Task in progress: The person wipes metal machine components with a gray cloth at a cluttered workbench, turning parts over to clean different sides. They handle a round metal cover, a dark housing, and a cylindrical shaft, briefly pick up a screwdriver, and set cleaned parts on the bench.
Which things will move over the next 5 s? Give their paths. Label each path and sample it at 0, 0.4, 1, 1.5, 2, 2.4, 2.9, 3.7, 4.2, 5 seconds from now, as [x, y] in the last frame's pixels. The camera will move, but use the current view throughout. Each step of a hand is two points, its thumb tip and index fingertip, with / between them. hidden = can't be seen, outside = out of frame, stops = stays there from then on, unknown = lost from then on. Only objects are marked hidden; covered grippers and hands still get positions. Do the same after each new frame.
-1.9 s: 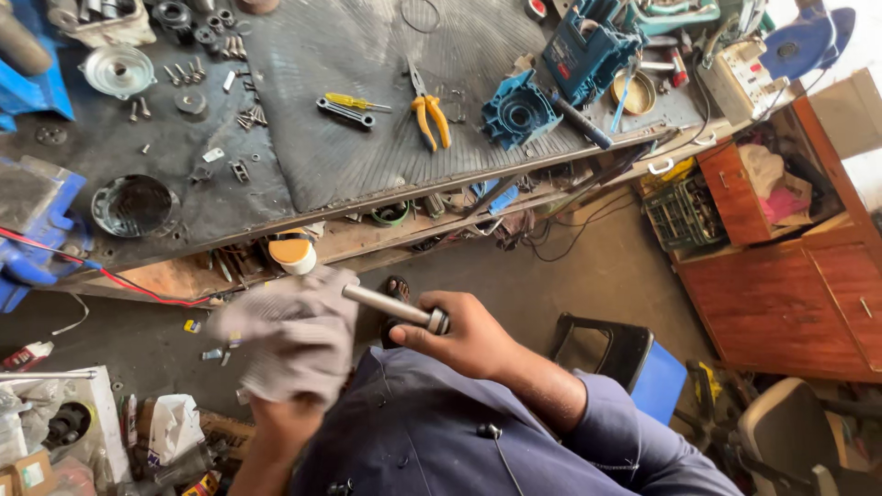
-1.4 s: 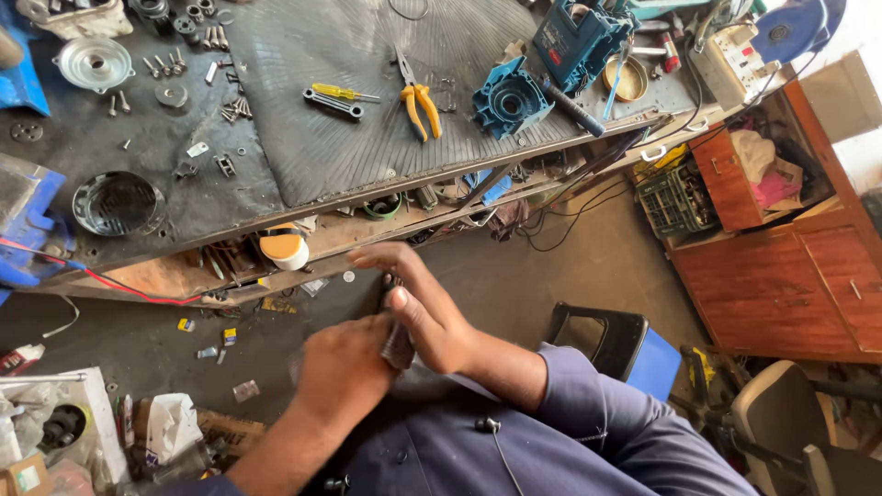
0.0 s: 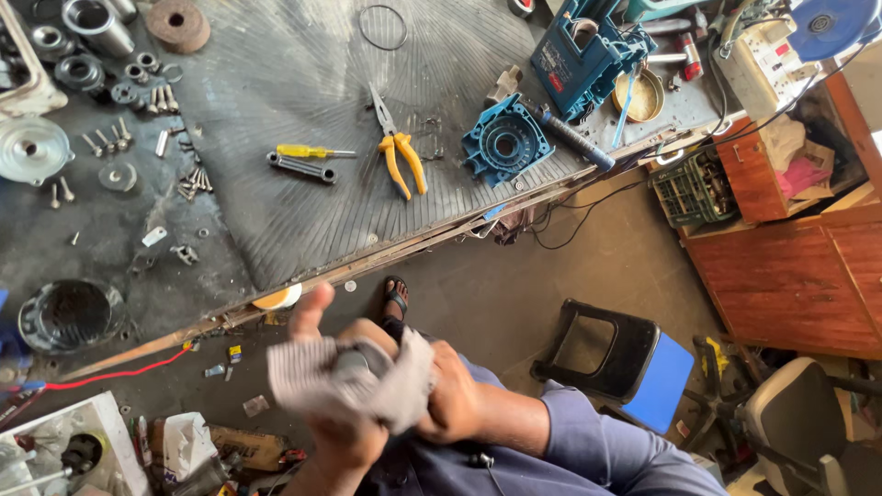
gray cloth: [361, 382] [416, 259] [419, 250] [374, 196] [393, 249] [342, 191] [306, 103] stops
steel shaft with flanged head: [358, 362] [387, 240] [337, 210] [319, 203] [407, 220] [402, 232] [426, 199] [23, 106] [45, 97] outside
left hand: [370, 356]/[345, 324] [408, 266]/[401, 212] [403, 178]/[381, 200] [378, 185]/[368, 155] [395, 237]/[390, 220] [319, 141]/[327, 159] [366, 143]/[356, 113] [21, 72]/outside [42, 59]/[13, 70] outside
right hand: [399, 401]/[394, 377] [426, 293]/[404, 266] [413, 296]/[380, 256] [385, 239]/[370, 232] [410, 234]/[397, 195] [401, 249]/[410, 217] [466, 187]/[457, 193] [420, 206]/[416, 184] [406, 217]/[401, 201] [272, 186]/[274, 155]

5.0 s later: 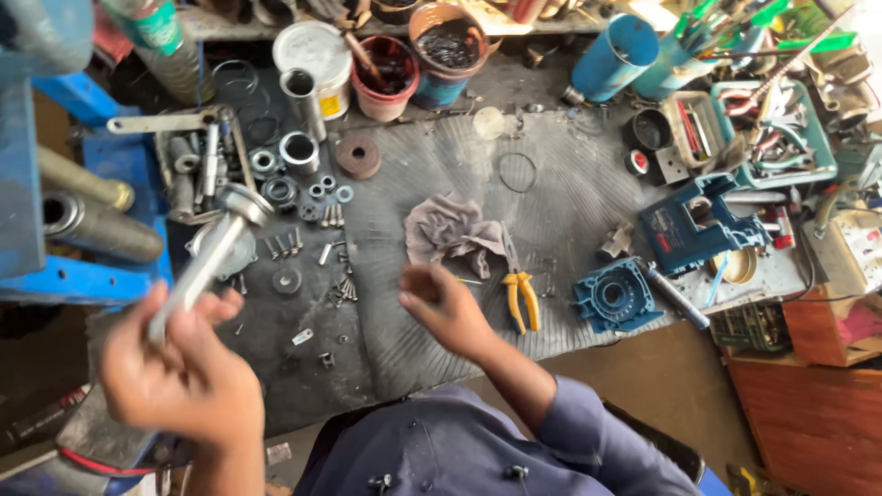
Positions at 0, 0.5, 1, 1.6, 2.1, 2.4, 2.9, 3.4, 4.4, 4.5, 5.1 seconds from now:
steel shaft with flanged head: [209, 259] [316, 408] [328, 385] [391, 452] [410, 451] [403, 454] [395, 428] [387, 430] [369, 432] [364, 437] [414, 416]
long steel cylinder sleeve: [305, 102] [309, 98] [470, 280] [476, 425] [463, 445] [472, 437] [449, 424] [473, 400] [450, 433] [457, 433] [470, 417]
left hand: [192, 303]/[174, 290] [298, 443]/[326, 409] [321, 431]/[328, 407] [389, 479]/[377, 440] [419, 458]/[398, 452] [392, 427]/[400, 397] [383, 412]/[405, 370] [388, 401]/[406, 368] [343, 402]/[364, 373] [326, 414]/[352, 384] [385, 396]/[384, 400]
right hand: [400, 299]/[403, 268] [277, 108]/[293, 55] [452, 294]/[451, 262] [502, 431]/[480, 385] [490, 450]/[464, 402] [504, 455]/[469, 400] [479, 446]/[453, 388] [552, 373]/[489, 375] [475, 475]/[452, 410] [478, 470]/[453, 407] [498, 445]/[479, 387]

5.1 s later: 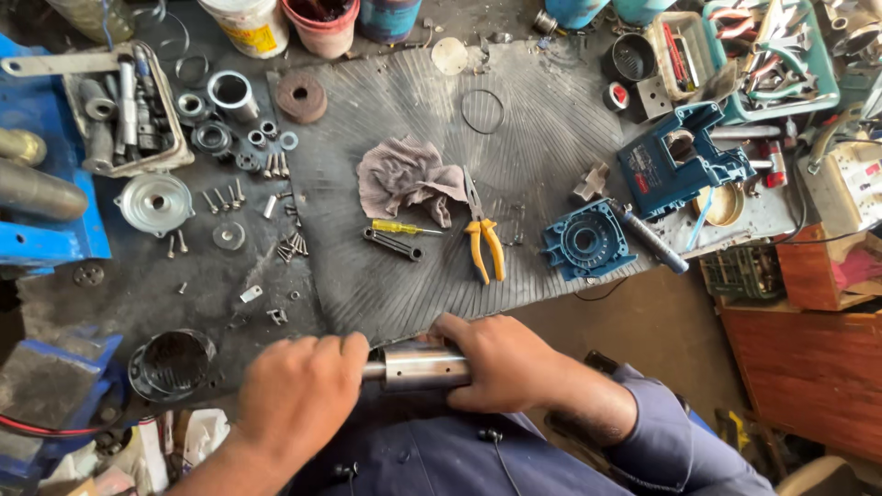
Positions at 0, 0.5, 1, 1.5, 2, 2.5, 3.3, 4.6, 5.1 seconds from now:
gray cloth: [407, 176] [407, 176] [407, 176] [407, 176] [407, 176] [407, 176] [407, 176] [386, 193] [342, 310]
steel shaft with flanged head: [372, 369] [206, 245] [187, 164] [195, 166] stops
long steel cylinder sleeve: [430, 368] [487, 314] [480, 287] [468, 266] [354, 170] [218, 38] [226, 41] stops
small dark metal piston: hidden hidden outside outside outside outside outside [570, 200] [486, 323]
left hand: [340, 350]/[338, 354] [211, 272]/[169, 260] [199, 160]/[179, 150] [224, 139]/[211, 114] [333, 175]/[311, 177] [236, 34]/[213, 23] [401, 235]/[402, 220] [357, 178]/[347, 189] [379, 326]/[387, 309]
right hand: [459, 395]/[441, 339] [497, 355]/[489, 321] [477, 308]/[464, 276] [457, 299]/[453, 260] [392, 262]/[435, 177] [444, 300]/[460, 258] [509, 117]/[520, 79] [617, 191]/[562, 164] [522, 338]/[486, 291]

